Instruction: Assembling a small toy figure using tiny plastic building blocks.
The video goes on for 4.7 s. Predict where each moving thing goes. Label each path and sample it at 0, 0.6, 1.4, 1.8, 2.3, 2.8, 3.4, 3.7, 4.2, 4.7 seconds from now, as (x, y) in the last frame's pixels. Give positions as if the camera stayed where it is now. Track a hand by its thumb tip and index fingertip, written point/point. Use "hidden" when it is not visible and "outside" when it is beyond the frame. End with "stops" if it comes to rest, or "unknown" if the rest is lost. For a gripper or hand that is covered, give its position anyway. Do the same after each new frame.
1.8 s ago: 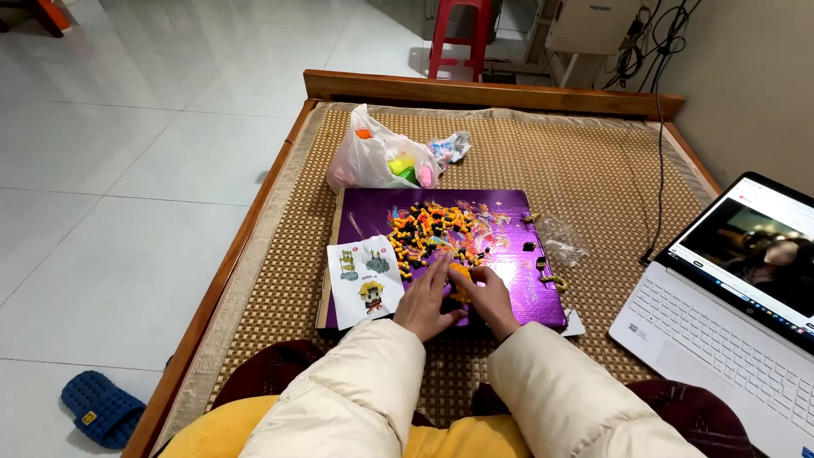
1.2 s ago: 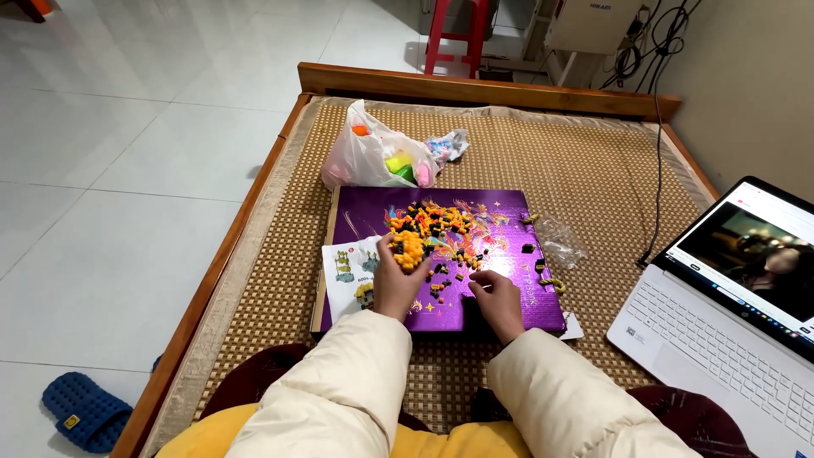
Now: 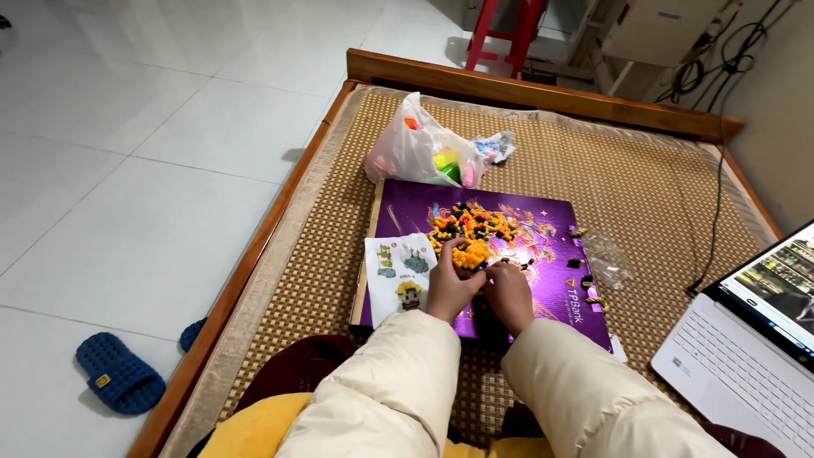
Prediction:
yellow and black block figure: (469, 256) (485, 274) (481, 285) (476, 277) (486, 262) (497, 264) stops
left hand: (485, 275)/(466, 240) (470, 253)/(490, 263) (476, 259)/(486, 263) (475, 260)/(478, 255) (491, 271)/(482, 241) (495, 280)/(492, 236) (491, 273)/(490, 238) (492, 268)/(491, 239) (500, 267)/(495, 240) (502, 271)/(494, 243)
right hand: (480, 282)/(481, 281) (511, 280)/(517, 276) (509, 280)/(517, 282) (508, 265)/(503, 270) (490, 275)/(504, 242) (491, 284)/(499, 246) (490, 285)/(497, 239) (491, 278)/(499, 239) stops

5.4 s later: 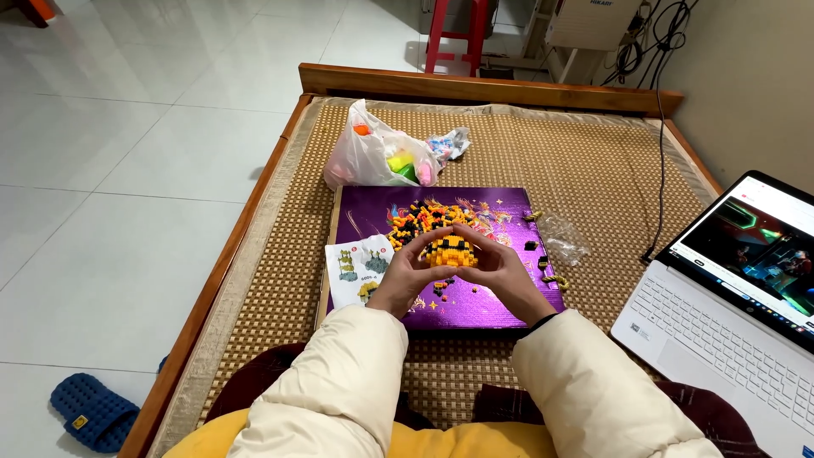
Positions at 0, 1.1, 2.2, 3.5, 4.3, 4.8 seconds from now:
left hand: (456, 275)/(449, 229) (450, 266)/(448, 230) (453, 266)/(449, 234) (454, 260)/(450, 238) (459, 265)/(454, 241) (443, 241)/(455, 236)
right hand: (455, 277)/(456, 228) (454, 262)/(455, 229) (470, 239)/(470, 234) (449, 258)/(448, 240) (458, 266)/(461, 243) (457, 254)/(455, 235)

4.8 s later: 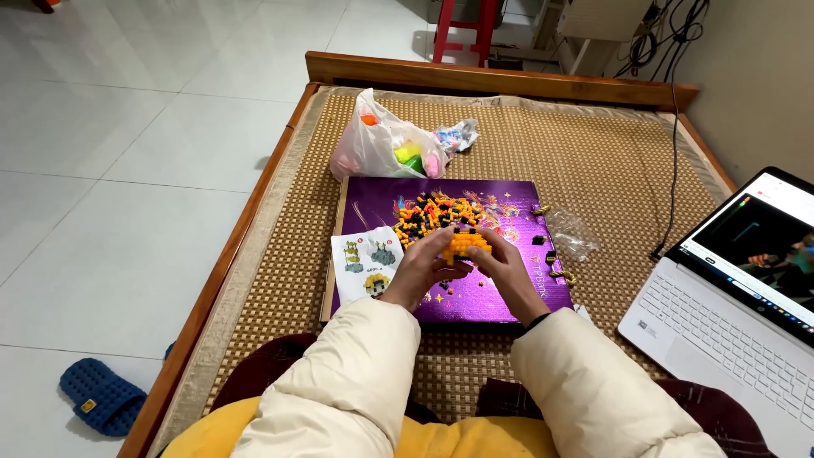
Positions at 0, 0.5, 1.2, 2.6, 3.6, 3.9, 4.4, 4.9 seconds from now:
yellow and black block figure: (466, 246) (460, 249) (468, 250) (457, 244) (452, 237) (448, 236) (453, 234) (457, 240)
left hand: (451, 233)/(463, 229) (472, 261)/(464, 230) (480, 262)/(468, 228) (455, 249)/(462, 233) (467, 243)/(462, 233) (464, 236)/(457, 236) stops
right hand: (465, 247)/(463, 227) (456, 257)/(460, 229) (464, 257)/(469, 231) (478, 230)/(465, 213) (475, 233)/(467, 224) (472, 244)/(460, 218) (448, 254)/(465, 215) (450, 259)/(466, 220)

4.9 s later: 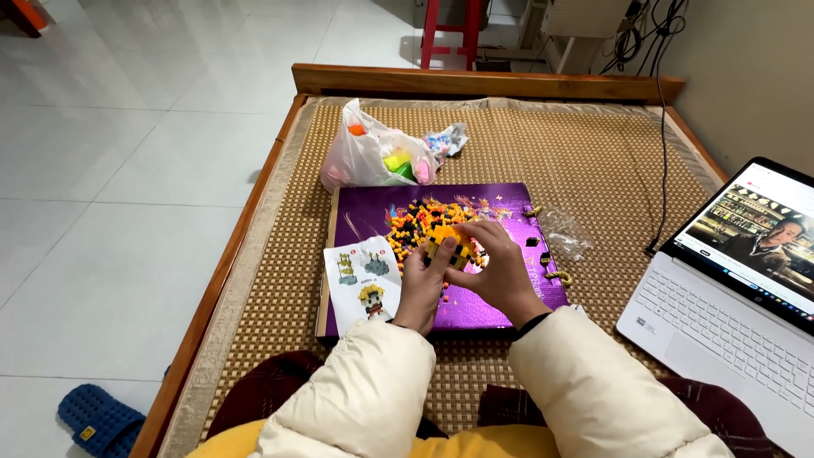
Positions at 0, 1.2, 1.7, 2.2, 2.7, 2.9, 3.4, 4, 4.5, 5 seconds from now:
yellow and black block figure: (448, 248) (450, 241) (455, 241) (462, 239) (466, 234) (461, 235) (455, 237) (446, 242) (442, 266) (424, 284)
left hand: (453, 239)/(455, 240) (457, 245)/(451, 216) (461, 247)/(449, 215) (476, 265)/(464, 204) (473, 266)/(463, 201) (475, 265)/(459, 205) (469, 248)/(451, 226) (458, 243)/(454, 233) (435, 221)/(449, 250) (419, 244)/(418, 276)
right hand: (442, 267)/(456, 227) (452, 255)/(455, 220) (459, 245)/(458, 213) (466, 265)/(466, 209) (468, 257)/(470, 200) (478, 223)/(463, 224) (490, 219)/(471, 202) (479, 232)/(467, 226) (459, 266)/(450, 244) (434, 296)/(431, 265)

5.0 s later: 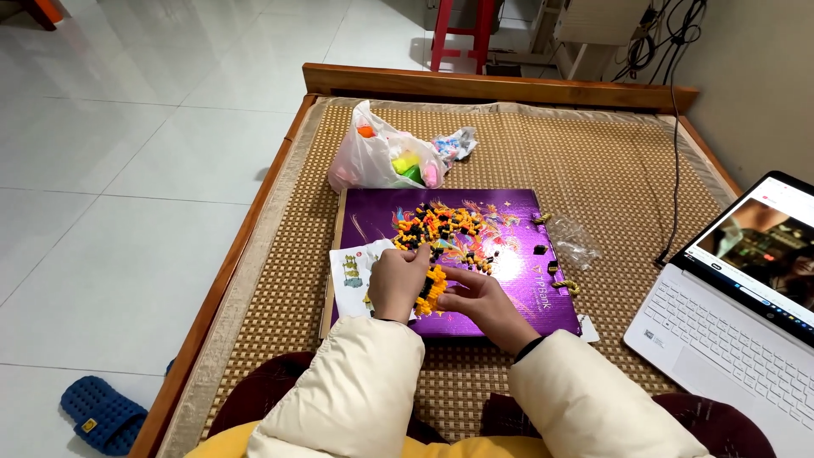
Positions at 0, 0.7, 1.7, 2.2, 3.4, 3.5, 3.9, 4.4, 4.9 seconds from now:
yellow and black block figure: (430, 289) (421, 291) (429, 312) (437, 300) (442, 288) (440, 285) (432, 269) (452, 267) (447, 266)
left hand: (427, 248)/(424, 281) (416, 253)/(414, 280) (436, 276)/(430, 297) (432, 262)/(426, 290) (421, 252)/(426, 277) (416, 252)/(422, 275) (402, 246)/(421, 265) (434, 230)/(444, 253) (447, 238)/(448, 261)
right hand: (439, 301)/(438, 270) (427, 311)/(428, 268) (433, 326)/(436, 283) (436, 316)/(434, 272) (455, 278)/(446, 270) (452, 274)/(446, 266) (426, 298)/(437, 257) (445, 281)/(459, 260) (453, 274)/(451, 256)

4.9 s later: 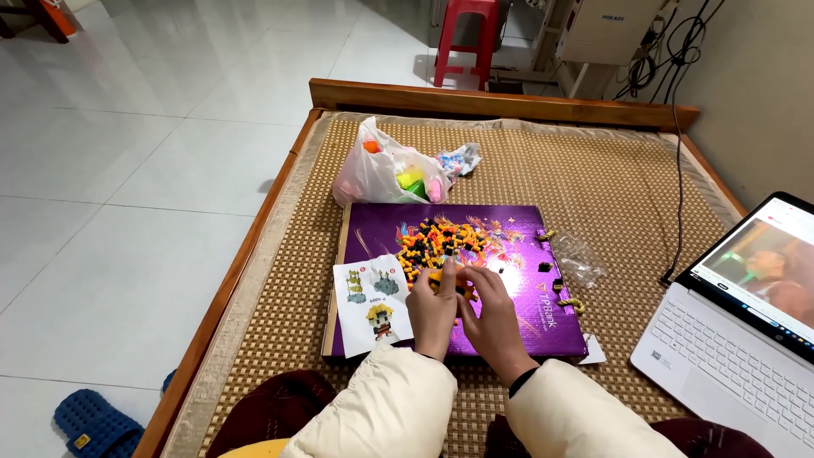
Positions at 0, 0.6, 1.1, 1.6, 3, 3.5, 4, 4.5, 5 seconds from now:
yellow and black block figure: (452, 285) (440, 280) (455, 289) (470, 293) stops
left hand: (452, 257)/(453, 280) (431, 257)/(433, 269) (473, 297)/(456, 268) (482, 313)/(472, 274) (484, 306)/(470, 270) (488, 308)/(475, 270) (485, 307)/(472, 272) (486, 306)/(470, 270) (487, 301)/(474, 273)
right hand: (458, 293)/(455, 275) (494, 272)/(495, 258) (486, 319)/(486, 314) (481, 279)/(479, 265) (485, 273)/(485, 262) (484, 271)/(483, 260) (479, 278)/(476, 269) (478, 279)/(474, 273) (485, 279)/(474, 271)

